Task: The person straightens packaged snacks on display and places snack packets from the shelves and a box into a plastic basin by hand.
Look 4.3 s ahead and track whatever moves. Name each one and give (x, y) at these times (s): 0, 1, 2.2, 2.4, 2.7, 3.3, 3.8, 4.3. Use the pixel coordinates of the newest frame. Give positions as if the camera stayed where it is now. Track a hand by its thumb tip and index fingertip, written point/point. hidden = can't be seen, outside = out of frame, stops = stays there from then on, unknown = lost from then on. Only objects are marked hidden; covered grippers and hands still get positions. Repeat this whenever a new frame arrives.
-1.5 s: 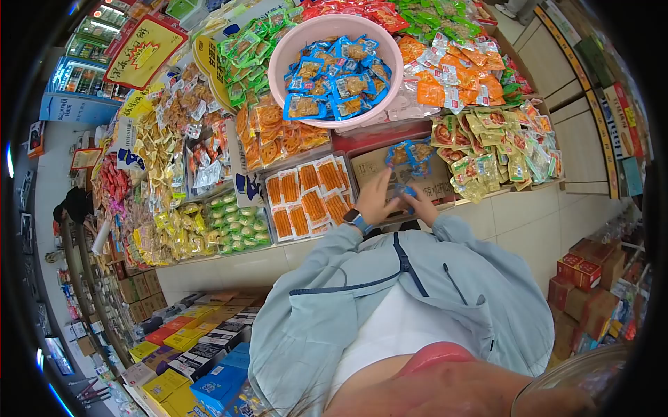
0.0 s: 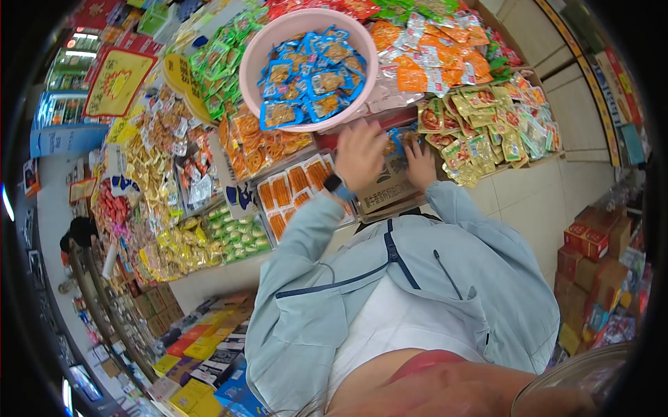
blue snack packet: hidden hidden (367, 210) (370, 208) (357, 156) hidden hidden hidden
blue snack packet: hidden (407, 171) (407, 171) (407, 171) (407, 171) (407, 171) (413, 178) (325, 63)
left hand: (377, 158)/(384, 136) (365, 227)/(353, 202) stops
right hand: (409, 168)/(405, 142) (365, 122)/(364, 117) (377, 210)/(360, 197) (383, 210)/(365, 200) (355, 164)/(345, 149) (362, 109)/(360, 87) (406, 169)/(396, 160) (331, 73)/(322, 53)

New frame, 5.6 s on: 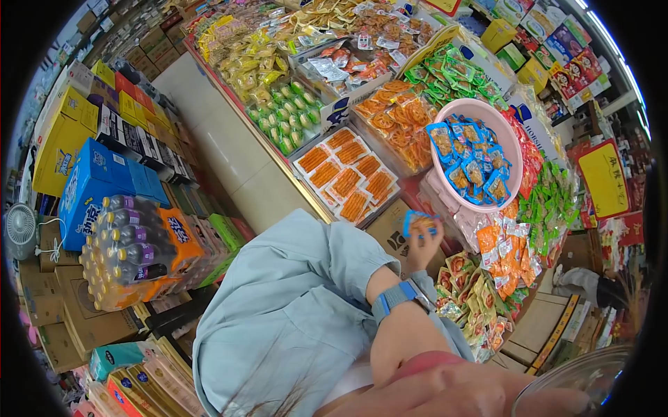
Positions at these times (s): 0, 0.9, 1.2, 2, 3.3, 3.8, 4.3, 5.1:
white packet of orange spicy sticks: (354, 205) (354, 205) (354, 205) (351, 183) (373, 233) stops
white packet of orange spicy sticks: hidden hidden hidden hidden (352, 199) (400, 218) (395, 208) (395, 208)
left hand: (387, 395)/(440, 402) (344, 389)/(455, 380) (304, 363)/(447, 359) (162, 104)/(268, 107) unknown
right hand: (414, 232)/(419, 225) (368, 246)/(371, 225) (368, 239)/(371, 219) (335, 183)/(359, 167) (343, 212)/(362, 202) (390, 218)/(408, 220) (341, 211)/(360, 200) (347, 220)/(362, 206)

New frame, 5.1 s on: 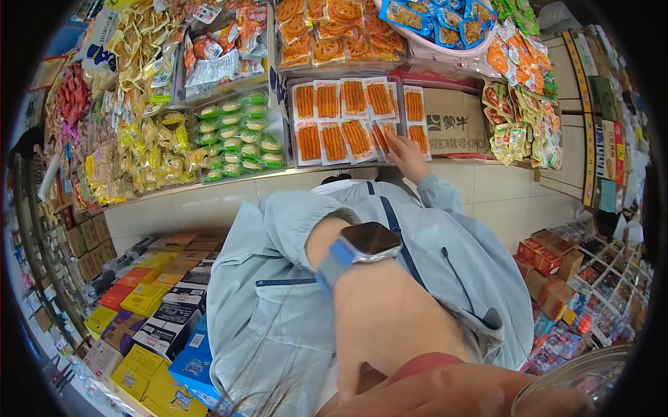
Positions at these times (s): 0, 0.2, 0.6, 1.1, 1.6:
white packet of orange spicy sticks: (387, 138) (387, 138) (434, 101) (431, 106) (431, 106)
right hand: (392, 154)/(390, 131) (403, 148)/(400, 131) (432, 119)/(437, 104) (410, 138)/(413, 120) (386, 151)/(389, 132)

